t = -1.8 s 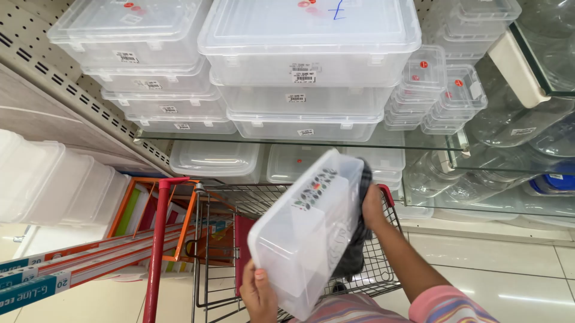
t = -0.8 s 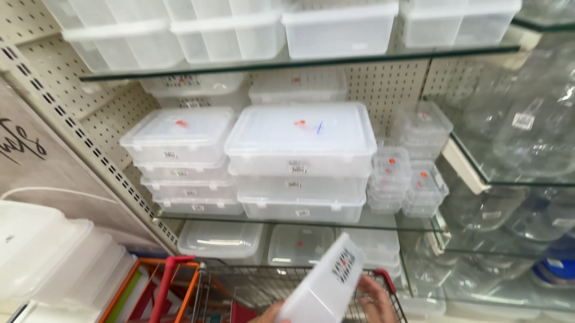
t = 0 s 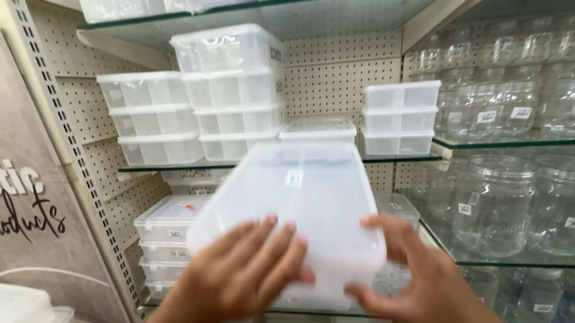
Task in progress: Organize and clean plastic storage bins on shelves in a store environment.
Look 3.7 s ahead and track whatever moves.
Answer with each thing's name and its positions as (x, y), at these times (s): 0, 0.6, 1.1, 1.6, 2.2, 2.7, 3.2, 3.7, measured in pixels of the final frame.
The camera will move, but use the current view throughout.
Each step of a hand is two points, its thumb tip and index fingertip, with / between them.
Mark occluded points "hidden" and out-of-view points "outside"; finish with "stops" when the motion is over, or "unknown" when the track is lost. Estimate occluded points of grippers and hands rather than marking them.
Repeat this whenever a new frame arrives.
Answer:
translucent plastic box with leaf print: (292, 220) (312, 117) (317, 128) (317, 129) (301, 140) stops
compartment box with blue mark: (229, 50) (229, 50) (229, 50) (229, 50) (229, 50) (230, 82) (241, 85) (246, 90)
left hand: (310, 274)/(298, 240) (290, 130)/(269, 101) (292, 149)/(277, 120) (289, 157)/(279, 127) (214, 113)/(193, 98) (225, 87)/(208, 74) (223, 98)/(204, 87) (200, 77)/(218, 93)
right hand: (350, 292)/(363, 222) (338, 131)/(351, 101) (338, 135)/(351, 110) (339, 137)/(355, 113) (286, 108)/(297, 86) (273, 87)/(291, 72) (286, 88)/(294, 82) (303, 72)/(311, 83)

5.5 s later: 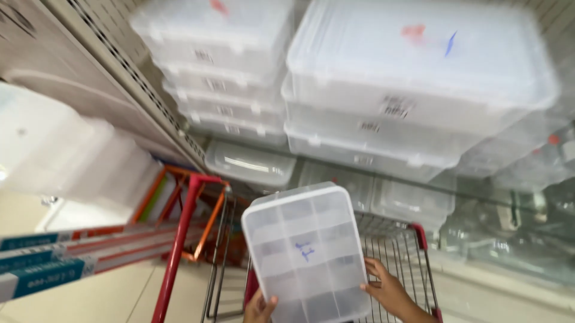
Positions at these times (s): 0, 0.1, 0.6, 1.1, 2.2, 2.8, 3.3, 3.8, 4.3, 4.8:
compartment box with blue mark: (305, 256) (315, 269) (322, 286) (322, 284) (308, 270) (308, 270) (308, 270) (308, 270) hidden hidden
dark plaid cloth: hidden hidden (371, 270) (371, 270) (376, 290) (314, 269) (199, 279) (231, 272) hidden hidden
right hand: (361, 285)/(363, 258) (363, 296)/(366, 276) (362, 316)/(364, 299) (363, 306)/(364, 299) (398, 303)/(402, 290) (355, 227)/(339, 218) (197, 237)/(190, 211) (210, 236)/(204, 218) outside unknown

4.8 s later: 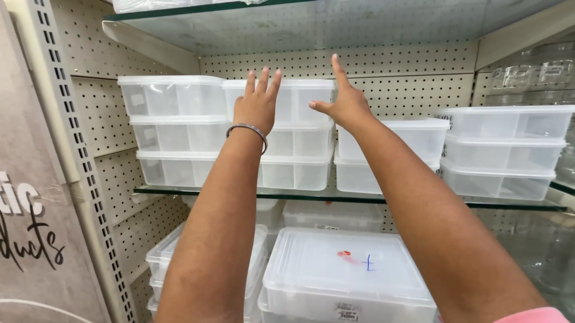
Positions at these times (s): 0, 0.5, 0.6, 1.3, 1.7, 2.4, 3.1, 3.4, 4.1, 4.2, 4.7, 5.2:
translucent compartment box: (283, 101) (287, 93) (288, 86) (292, 107) (252, 304) outside outside outside hidden hidden hidden hidden
translucent compartment box: (289, 142) (289, 142) (289, 142) (289, 142) (289, 142) (289, 142) (289, 142) (289, 142) (289, 142) (289, 142) (298, 149) (289, 132)
left hand: (259, 103)/(279, 70) (273, 105)/(248, 80) (272, 101)/(241, 80) (180, 97)/(229, 111) outside/(172, 314) outside outside outside outside/(288, 300) (291, 259)/(294, 233) (265, 142)/(273, 124) (250, 142)/(262, 126)
right hand: (309, 108)/(337, 59) (315, 110)/(335, 82) (316, 107)/(335, 79) (351, 179)/(374, 145) outside/(365, 304) outside outside outside outside/(298, 313) (309, 263)/(302, 242) (322, 151)/(324, 123) (324, 140)/(323, 125)

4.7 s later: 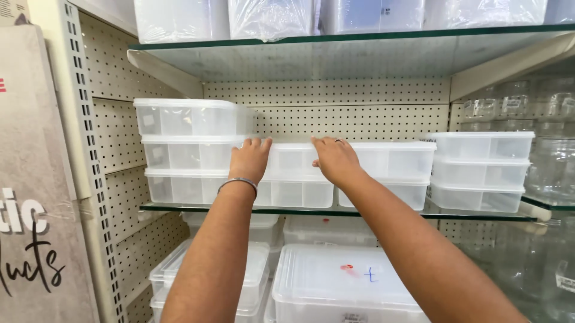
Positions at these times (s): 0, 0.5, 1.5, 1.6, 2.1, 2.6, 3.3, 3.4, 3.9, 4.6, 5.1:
translucent compartment box: (292, 161) (284, 143) outside outside outside outside outside hidden hidden hidden hidden
translucent compartment box: (292, 193) (292, 193) (292, 193) (292, 193) (292, 193) (292, 193) (292, 193) (292, 193) (281, 174) (280, 188) (274, 268)
left hand: (260, 155)/(267, 139) (246, 155)/(258, 140) outside outside outside outside outside (273, 297)/(269, 273) (257, 179)/(263, 162) (253, 175)/(249, 172) (218, 309)/(216, 283)
right hand: (314, 163)/(314, 137) (315, 153)/(314, 139) outside outside outside outside outside (291, 299)/(284, 281) (297, 183)/(294, 160) (288, 187)/(287, 177) outside/(331, 311)

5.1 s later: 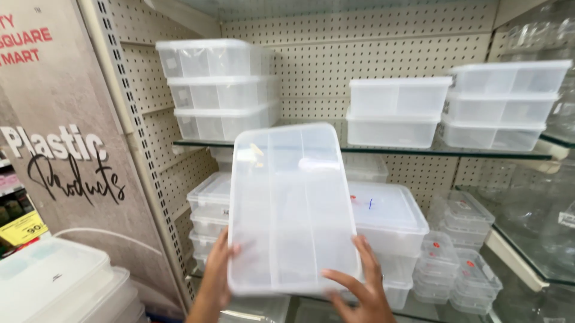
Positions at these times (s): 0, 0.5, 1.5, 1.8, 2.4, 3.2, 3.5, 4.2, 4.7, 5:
translucent compartment box: (290, 211) outside outside outside stops
dark plaid cloth: outside outside outside outside (255, 313) (326, 190) (322, 180) (329, 188) (316, 191) (320, 194)
left hand: (239, 248)/(238, 228) outside outside outside outside (284, 147)/(278, 155) (285, 150)/(276, 162) (282, 150)/(276, 138) (280, 144)/(278, 146) (280, 148)/(279, 154)
right hand: (343, 266)/(346, 257) outside outside outside (305, 318)/outside (304, 146)/(322, 150) (300, 151)/(316, 152) (291, 156)/(300, 154) (282, 158)/(282, 161) (290, 155)/(286, 154)

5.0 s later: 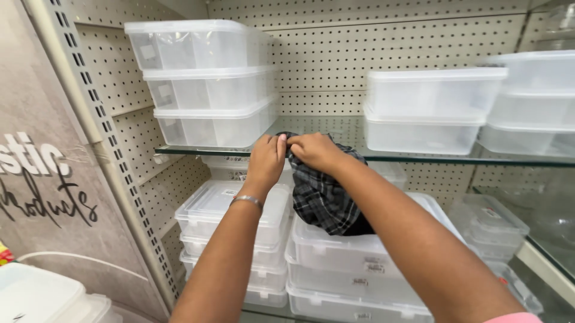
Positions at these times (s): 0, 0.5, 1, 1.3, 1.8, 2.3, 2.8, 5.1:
translucent compartment box: outside outside outside outside outside outside outside (312, 244)
dark plaid cloth: (328, 188) (365, 274) outside outside outside outside outside outside
left hand: (284, 138)/(282, 144) (341, 298)/(331, 278) outside outside outside outside outside unknown
right hand: (295, 146)/(289, 144) (384, 272)/(359, 254) outside outside outside outside outside outside/(385, 304)

